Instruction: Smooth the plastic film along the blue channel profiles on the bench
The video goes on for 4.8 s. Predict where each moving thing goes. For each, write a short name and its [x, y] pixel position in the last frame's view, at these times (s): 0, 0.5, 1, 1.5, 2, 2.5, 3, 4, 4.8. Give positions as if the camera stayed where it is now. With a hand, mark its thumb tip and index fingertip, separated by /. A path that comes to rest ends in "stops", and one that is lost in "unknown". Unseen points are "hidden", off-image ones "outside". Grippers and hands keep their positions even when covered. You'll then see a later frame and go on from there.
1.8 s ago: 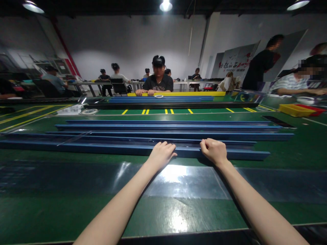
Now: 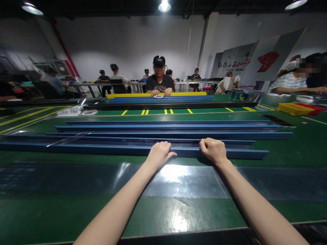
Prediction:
long blue channel profile lined with clear film: [127, 146] [135, 147] [136, 147] [138, 147] [142, 147] [143, 147] [143, 147] [145, 148] [153, 148]
right hand: [202, 140]/[204, 148] [213, 140]/[216, 147] [208, 140]/[213, 148] [196, 141]/[200, 148] [205, 140]/[208, 149] [206, 140]/[210, 149] [207, 140]/[210, 149] [208, 140]/[211, 149] [218, 140]/[221, 148]

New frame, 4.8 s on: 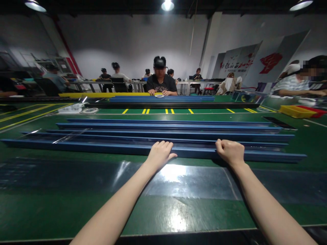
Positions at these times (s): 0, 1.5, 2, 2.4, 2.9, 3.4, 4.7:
long blue channel profile lined with clear film: [153, 147] [165, 148] stops
right hand: [218, 140]/[222, 149] [212, 142]/[216, 150] [212, 142]/[215, 150] [212, 142]/[215, 150] [212, 142]/[215, 150] [212, 142]/[215, 150] [207, 143]/[211, 150]

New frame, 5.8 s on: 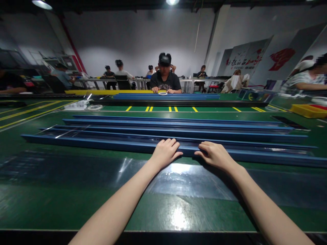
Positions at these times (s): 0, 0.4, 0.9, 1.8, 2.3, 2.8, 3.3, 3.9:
long blue channel profile lined with clear film: [173, 147] [178, 146] [184, 147] [185, 147] [194, 147] [191, 148] stops
right hand: [195, 152]/[200, 154] [201, 150]/[207, 153] [207, 150]/[211, 152] [195, 149]/[201, 152] [206, 150]/[214, 154] [205, 150]/[212, 154] stops

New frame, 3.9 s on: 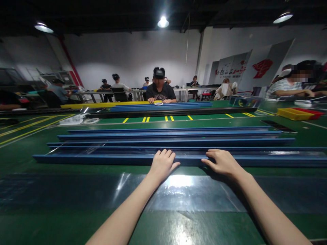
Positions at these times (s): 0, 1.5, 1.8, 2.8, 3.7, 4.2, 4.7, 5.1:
long blue channel profile lined with clear film: [187, 157] [185, 156] [185, 157] [185, 157] [185, 158] [185, 158] [191, 157] [199, 157]
right hand: [203, 159]/[208, 163] [199, 161]/[207, 162] [199, 161]/[205, 162] [199, 161]/[198, 157] [199, 161]/[198, 157] [195, 162]/[198, 159] [199, 159]/[205, 161] [207, 159]/[212, 160]

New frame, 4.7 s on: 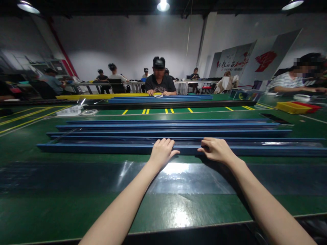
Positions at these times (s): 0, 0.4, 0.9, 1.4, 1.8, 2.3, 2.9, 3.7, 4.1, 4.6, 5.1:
long blue channel profile lined with clear film: [192, 146] [199, 146] [199, 147] [199, 147] [199, 147] [199, 148] [199, 147] [199, 147] [199, 147] [202, 147] [210, 148]
right hand: [199, 148]/[205, 150] [207, 148]/[211, 149] [199, 150]/[200, 147] [200, 150]/[199, 147] [200, 149]/[199, 147] [200, 149]/[199, 147] [200, 149]/[203, 149] [201, 149]/[204, 149] [194, 151]/[199, 150] [196, 149]/[202, 151] [204, 150]/[209, 151]

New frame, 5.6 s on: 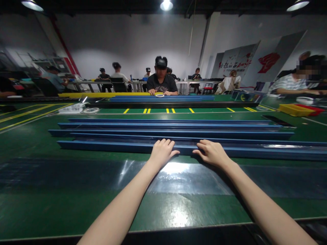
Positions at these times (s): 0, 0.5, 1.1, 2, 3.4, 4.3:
long blue channel profile lined with clear film: [212, 149] [221, 148] stops
right hand: [194, 151]/[200, 152] [202, 150]/[209, 152] [203, 150]/[206, 150] [202, 149]/[201, 146] stops

